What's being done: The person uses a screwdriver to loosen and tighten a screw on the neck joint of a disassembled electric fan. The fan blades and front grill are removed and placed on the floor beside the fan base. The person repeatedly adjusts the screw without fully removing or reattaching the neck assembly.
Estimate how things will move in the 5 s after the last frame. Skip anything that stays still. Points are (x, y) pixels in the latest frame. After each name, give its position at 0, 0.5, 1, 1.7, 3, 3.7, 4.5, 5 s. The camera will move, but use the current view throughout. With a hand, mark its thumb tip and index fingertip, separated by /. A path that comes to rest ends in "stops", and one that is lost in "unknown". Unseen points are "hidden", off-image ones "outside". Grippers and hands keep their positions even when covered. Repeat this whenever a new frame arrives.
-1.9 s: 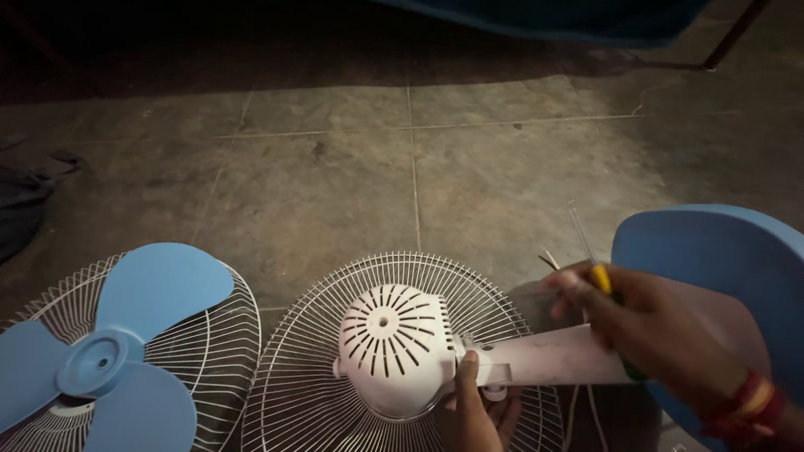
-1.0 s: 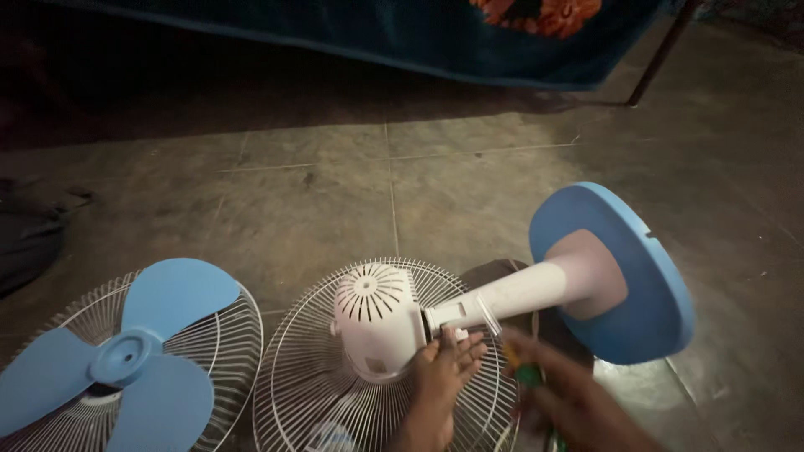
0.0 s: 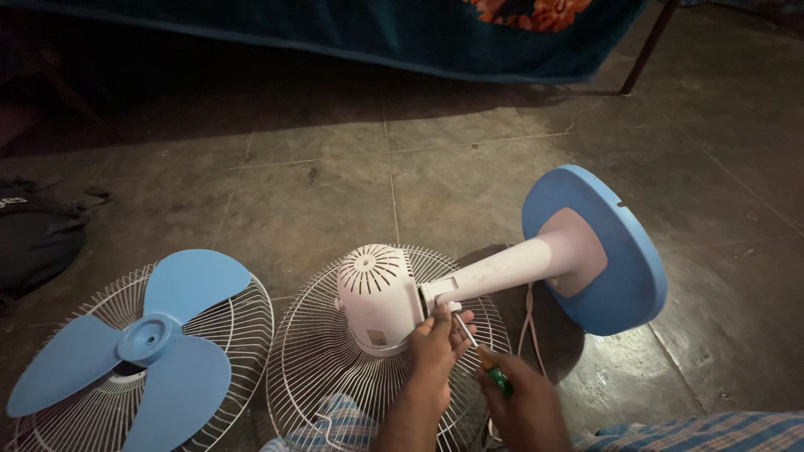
green and yellow screwdriver: (486, 360) (468, 362) (478, 358) (479, 365) stops
left hand: (440, 308)/(456, 310) (462, 323)/(466, 328) (467, 308)/(448, 265) (435, 311)/(431, 284) stops
right hand: (479, 373)/(483, 345) (463, 392)/(475, 371) (478, 391)/(489, 377) (474, 382)/(490, 376) (472, 382)/(489, 378) (491, 372)/(470, 392) (476, 380)/(477, 390) (476, 379)/(477, 391)

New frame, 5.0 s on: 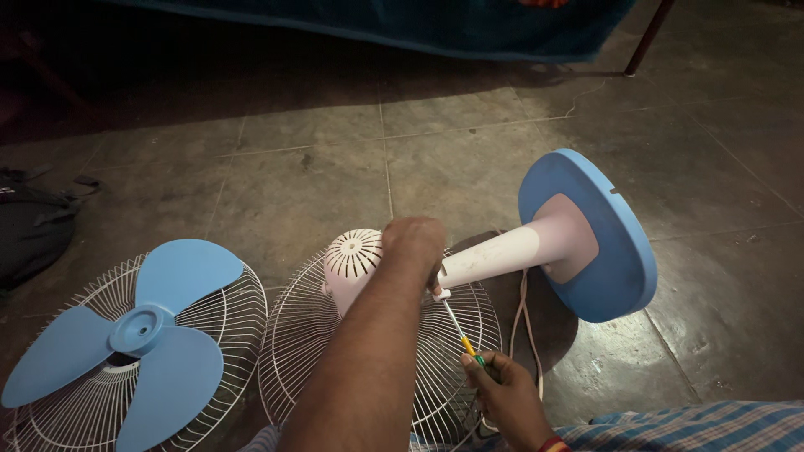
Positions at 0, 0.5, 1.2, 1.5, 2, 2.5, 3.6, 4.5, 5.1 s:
green and yellow screwdriver: (469, 347) (467, 347) (470, 346) (472, 351) (497, 396) hidden hidden (467, 400) (453, 383)
white table fan body with blue base and rear grill: (451, 270) (447, 270) (451, 270) (450, 274) (484, 330) (510, 379) (498, 381) (426, 317) (436, 294)
left hand: (430, 292)/(421, 264) (429, 295)/(419, 263) (437, 296)/(418, 268) (445, 293)/(422, 269) (445, 319)/(402, 292) (424, 379)/(400, 346) (351, 436)/(352, 390) (357, 362)/(320, 260) (412, 316)/(412, 298)
right hand: (466, 360)/(467, 372) (456, 365)/(474, 352) (463, 358)/(472, 362) (467, 363)/(474, 362) (590, 267)/(583, 270) (662, 274)/(652, 274) (570, 362)/(565, 356) (457, 415)/(463, 394) (449, 414)/(446, 361)

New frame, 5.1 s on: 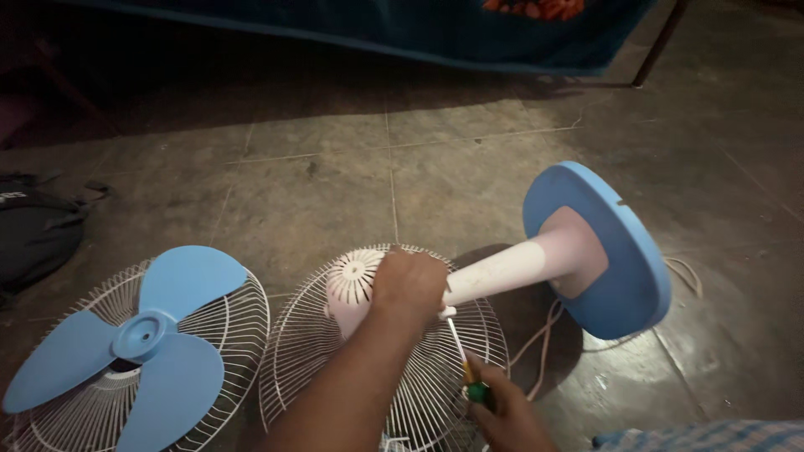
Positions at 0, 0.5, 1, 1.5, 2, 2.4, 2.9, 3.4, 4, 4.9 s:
green and yellow screwdriver: (469, 372) (472, 352) (478, 346) (474, 348) (462, 349) (474, 345) (467, 346) (470, 343) (472, 346) (465, 342)
white table fan body with blue base and rear grill: (455, 288) (451, 277) stops
left hand: (433, 307)/(432, 291) (430, 292)/(427, 279) (432, 289)/(429, 273) (433, 289)/(430, 276) (433, 277)/(430, 270) (435, 290)/(427, 273) (435, 283)/(430, 270) (435, 272)/(433, 267) (441, 303)/(428, 278) (433, 269)/(434, 271)
right hand: (466, 400)/(462, 351) (467, 371)/(468, 336) (476, 362)/(484, 344) (473, 358)/(481, 346) (476, 349)/(459, 358) (469, 357)/(483, 346) (473, 350)/(460, 359) (462, 349)/(463, 346) (468, 359)/(476, 347) (470, 343)/(454, 352)

